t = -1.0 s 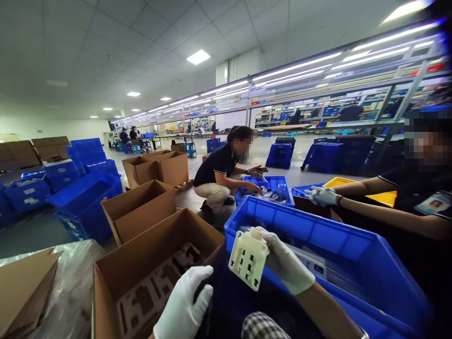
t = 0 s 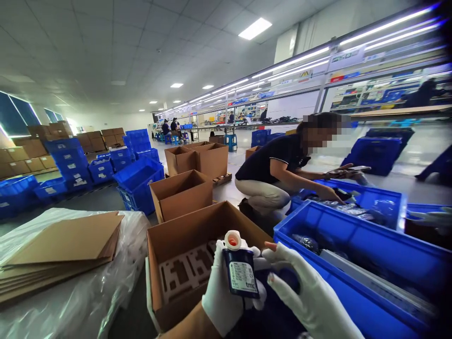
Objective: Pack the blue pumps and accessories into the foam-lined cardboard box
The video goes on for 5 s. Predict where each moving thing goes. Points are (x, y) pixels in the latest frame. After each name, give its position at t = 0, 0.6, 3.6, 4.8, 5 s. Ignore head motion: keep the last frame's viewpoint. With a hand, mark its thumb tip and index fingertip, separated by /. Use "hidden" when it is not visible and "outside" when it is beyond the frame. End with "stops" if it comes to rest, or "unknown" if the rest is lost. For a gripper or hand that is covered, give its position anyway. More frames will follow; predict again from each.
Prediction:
blue pump with white base: (239, 266) (245, 286) hidden hidden hidden
left hand: (219, 241)/(254, 251) (224, 246)/(254, 254) (211, 257)/(210, 253) unknown
right hand: (266, 271)/(267, 245) (252, 278)/(242, 273) (210, 238)/(211, 236) unknown

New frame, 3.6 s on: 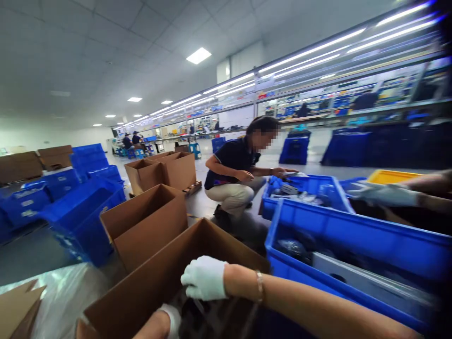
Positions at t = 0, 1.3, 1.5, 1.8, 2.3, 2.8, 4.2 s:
blue pump with white base: hidden hidden outside outside outside outside (164, 338)

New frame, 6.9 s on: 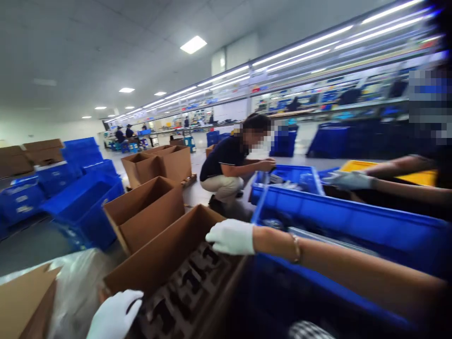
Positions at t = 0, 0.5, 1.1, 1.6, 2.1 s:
stack of white pump manuals: (328, 242) (328, 242) (345, 271) (342, 267) (342, 267)
bagged black accessories: (274, 225) (274, 225) (274, 225) (298, 234) (303, 236)
left hand: (136, 302)/(143, 298) (193, 251)/(190, 249) (285, 232)/(295, 225) (281, 225)/(300, 221) (290, 238)/(298, 222)
right hand: (214, 247)/(214, 245) (399, 260)/(387, 260) (350, 254)/(339, 248) (344, 235)/(312, 220) (349, 240)/(322, 225)

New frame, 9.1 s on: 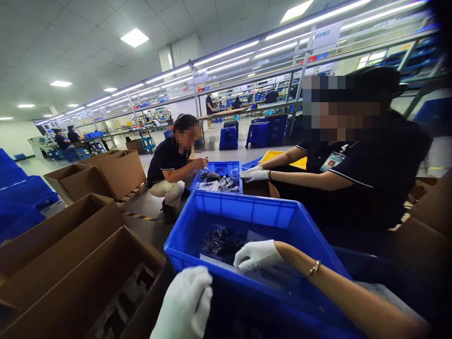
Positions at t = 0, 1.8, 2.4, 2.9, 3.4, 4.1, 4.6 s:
stack of white pump manuals: (233, 271) (238, 262) stops
bunch of small clear accessory bags: hidden hidden (235, 237) (233, 228) (230, 228) (227, 237) (231, 229)
small clear bag with white ring: hidden hidden hidden hidden (247, 207) (228, 226) (245, 213)
left hand: (211, 292)/(214, 281) (227, 252)/(221, 245) (238, 231)/(237, 232) (234, 221)/(225, 225) (231, 216)/(221, 224) (235, 224)/(229, 234) (231, 216)/(227, 229)

